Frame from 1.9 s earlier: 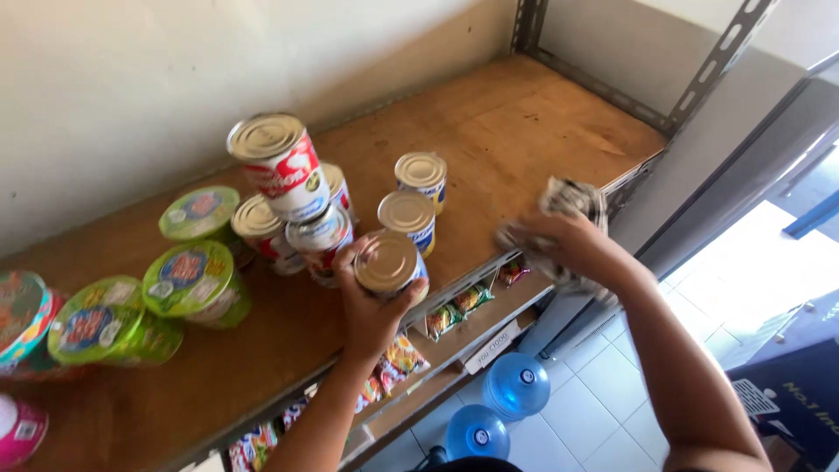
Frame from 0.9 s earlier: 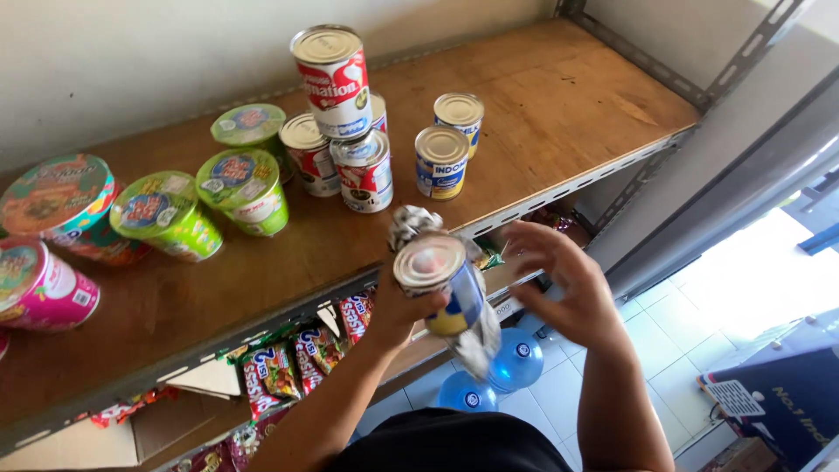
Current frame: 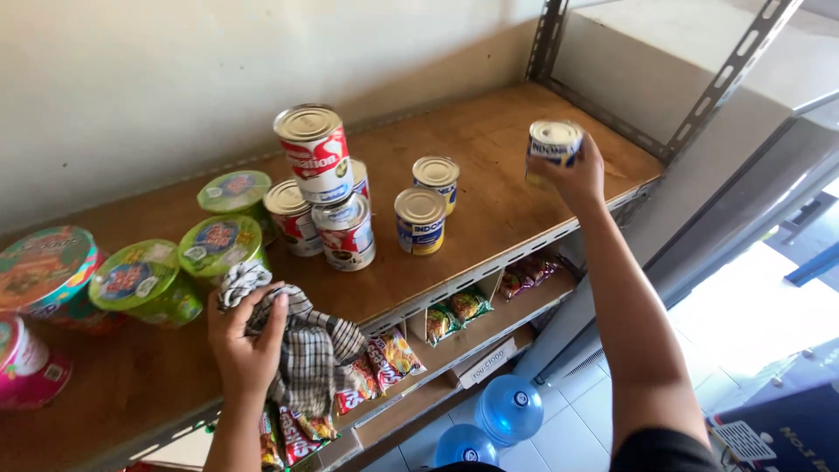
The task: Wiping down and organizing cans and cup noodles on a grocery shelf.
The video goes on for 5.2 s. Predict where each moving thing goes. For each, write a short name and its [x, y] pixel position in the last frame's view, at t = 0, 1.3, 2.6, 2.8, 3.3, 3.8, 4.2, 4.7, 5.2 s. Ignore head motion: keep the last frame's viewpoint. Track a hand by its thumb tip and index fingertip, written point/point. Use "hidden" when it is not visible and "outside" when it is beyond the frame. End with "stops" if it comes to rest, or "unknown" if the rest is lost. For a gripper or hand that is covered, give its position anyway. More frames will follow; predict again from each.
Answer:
checkered cloth: [299, 341] [297, 341] [353, 333] [354, 333] [349, 326] [354, 332] [352, 324] [345, 327] [441, 163]
blue Indomilk can: [553, 152] [560, 133] stops
blue Indomilk can: [435, 182] [435, 182] [517, 148] stops
blue Indomilk can: [421, 220] [421, 220] [421, 220] [421, 220] [421, 220] [474, 170] [563, 92] [543, 99] [543, 99]
left hand: [284, 297]/[275, 285] [279, 302]/[274, 293] [357, 284]/[353, 275] [358, 282]/[352, 274] [354, 280]/[351, 275] [358, 282]/[353, 275] [357, 277]/[354, 270] [347, 278]/[348, 274] [307, 339]/[303, 282]
right hand: [532, 160]/[562, 127] [485, 178]/[523, 114] [498, 168]/[542, 137] [500, 168]/[534, 144] [457, 201]/[506, 151] [447, 190]/[493, 142] [537, 107]/[591, 64] [500, 149]/[525, 111] [450, 154]/[440, 118]

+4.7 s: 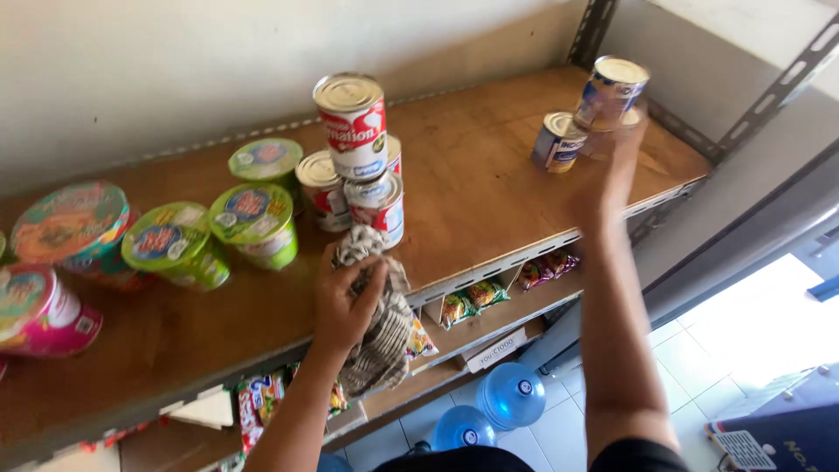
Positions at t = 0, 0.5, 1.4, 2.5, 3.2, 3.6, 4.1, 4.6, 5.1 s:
checkered cloth: [376, 315] [489, 155] [465, 229] [408, 210] [414, 264] [360, 324] [357, 319] [330, 349] [363, 335]
red and white Carnation can: [353, 126] [353, 126] [353, 126] [353, 126] [378, 277] [346, 349] [333, 358] [320, 350] [333, 327]
left hand: [383, 265]/[383, 261] [347, 327]/[343, 267] [390, 228]/[325, 177] [368, 214]/[306, 163] [396, 280]/[366, 223] [375, 356]/[328, 303] [352, 362]/[309, 319] [337, 361]/[295, 308] [315, 341]/[343, 305]
right hand: [559, 147]/[594, 108] [499, 146]/[494, 107] [474, 236]/[460, 218] [401, 190]/[404, 161] [429, 310]/[435, 260] [379, 366]/[363, 334] [380, 360]/[351, 336] [350, 412]/[329, 382] [356, 398]/[354, 328]

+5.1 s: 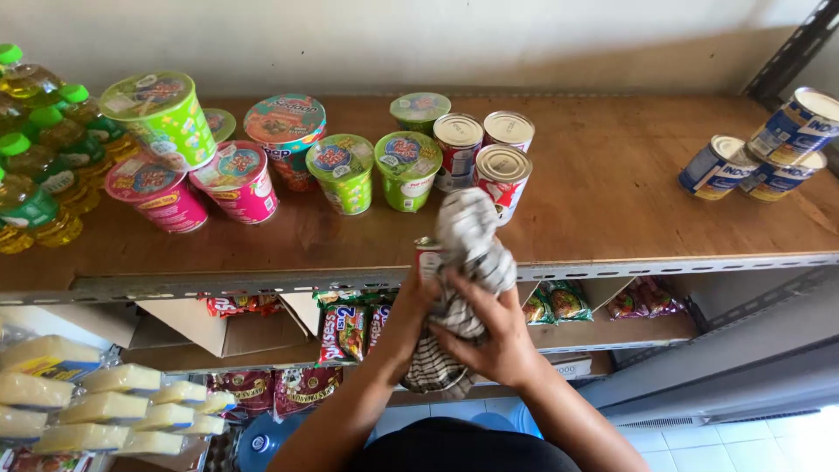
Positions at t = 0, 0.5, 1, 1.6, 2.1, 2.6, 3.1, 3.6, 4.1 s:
checkered cloth: [465, 275] [483, 281] [445, 326] [533, 329] [568, 342] [582, 357] [659, 195] [654, 191] [642, 270]
red and white Carnation can: [435, 265] [420, 251] [417, 242] [493, 260] [502, 304] [529, 291] [605, 142] [596, 151] [602, 155]
red and white Carnation can: [499, 182] [499, 182] [499, 182] [499, 182] [499, 182] [499, 182] [499, 182] [494, 173] [511, 197]
left hand: [423, 267]/[447, 250] [372, 241]/[435, 220] [378, 253]/[434, 218] [506, 290]/[468, 234] [495, 345]/[504, 263] [534, 328]/[516, 263] [478, 233]/[456, 188] [501, 216]/[462, 164] [520, 227]/[492, 169]
right hand: [441, 328]/[463, 264] [499, 293]/[517, 252] [463, 338]/[456, 310] [493, 300]/[539, 224] [522, 341]/[545, 254] [544, 329]/[581, 258] [602, 150]/[622, 111] [607, 159]/[618, 106] [658, 246]/[695, 232]

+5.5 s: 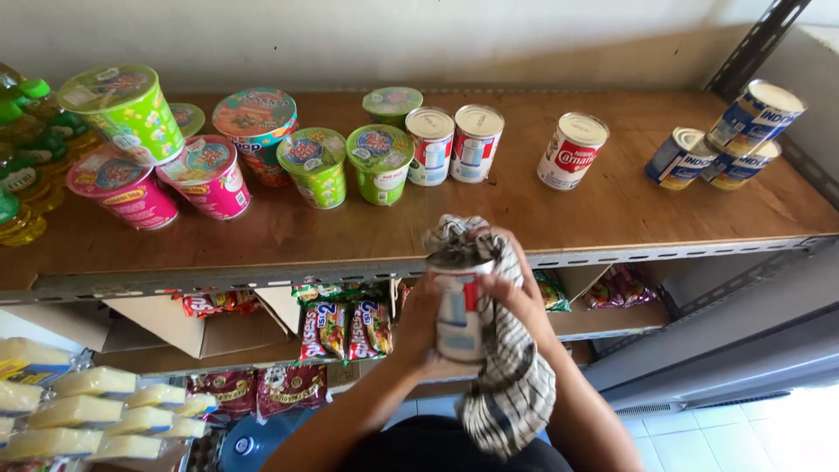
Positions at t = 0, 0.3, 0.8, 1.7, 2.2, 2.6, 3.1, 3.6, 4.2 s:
checkered cloth: [498, 334] [484, 318] [453, 322] [543, 331] [597, 336] [581, 339] [609, 250] [658, 251] [603, 232]
red and white Carnation can: [460, 308] [455, 292] [429, 272] [514, 242] [541, 250] [543, 249] [563, 175] [540, 176] [540, 169]
left hand: [427, 285]/[449, 260] [445, 302]/[445, 264] [455, 316]/[452, 274] [518, 288]/[487, 217] [525, 291]/[518, 217] [535, 305]/[518, 232] [504, 239]/[490, 182] [538, 213]/[509, 140] [544, 208]/[529, 155]
right hand: [484, 283]/[479, 236] [475, 287]/[486, 242] [469, 323]/[496, 250] [511, 289]/[567, 216] [553, 285]/[577, 211] [544, 302]/[573, 217] [557, 198]/[583, 127] [632, 176]/[630, 137] [566, 171]/[588, 136]

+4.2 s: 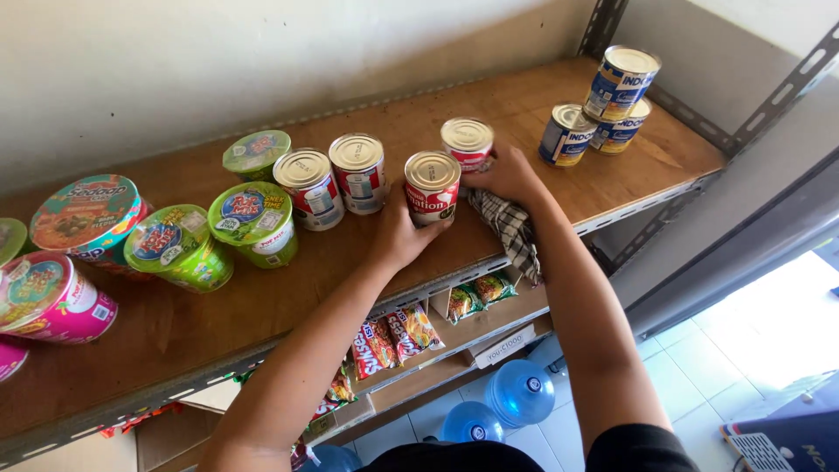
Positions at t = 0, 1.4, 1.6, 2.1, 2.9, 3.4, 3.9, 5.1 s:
checkered cloth: [511, 229] [511, 223] [511, 220] [511, 220] [302, 322] [350, 323] [361, 335] [387, 271]
red and white Carnation can: [359, 173] [359, 173] [367, 173] [355, 138] [332, 246] [318, 314] [325, 316] [240, 303]
left hand: [449, 223]/[418, 176] [392, 201]/[360, 126] [380, 190]/[347, 119] [376, 153]/[326, 97] [355, 326]/[326, 294] [347, 335]/[332, 289] [331, 340]/[329, 294] [186, 305]/[213, 276]
right hand: [461, 180]/[473, 139] [472, 182]/[483, 138] [470, 180]/[482, 135] [473, 181]/[483, 139] [325, 371]/[292, 318] [375, 358]/[374, 314] [352, 379]/[352, 343] [360, 279]/[382, 245]

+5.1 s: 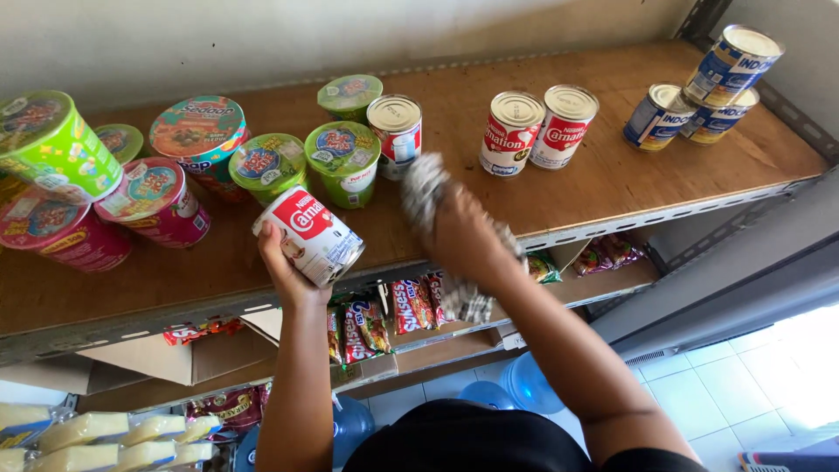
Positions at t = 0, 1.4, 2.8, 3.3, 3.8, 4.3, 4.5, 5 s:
checkered cloth: [446, 229] [574, 272] [570, 292] [612, 273] [611, 252] [470, 285] [462, 332] [422, 304]
red and white Carnation can: [309, 236] [439, 158] [454, 145] stops
red and white Carnation can: [396, 134] [396, 134] [396, 134] [402, 131] [392, 87] [410, 304] [453, 301] [465, 291]
left hand: [265, 227]/[289, 206] [453, 161]/[424, 123] [410, 164]/[421, 68] [398, 154]/[396, 77] [405, 135]/[331, 30] [442, 344]/[398, 244] [469, 336]/[428, 233] [453, 311]/[429, 250]
right hand: [420, 233]/[444, 204] [565, 271]/[569, 253] [573, 283]/[575, 273] [636, 249]/[632, 240] [606, 250]/[622, 225] [464, 280]/[435, 247] [476, 254]/[443, 251] [463, 310]/[467, 240]

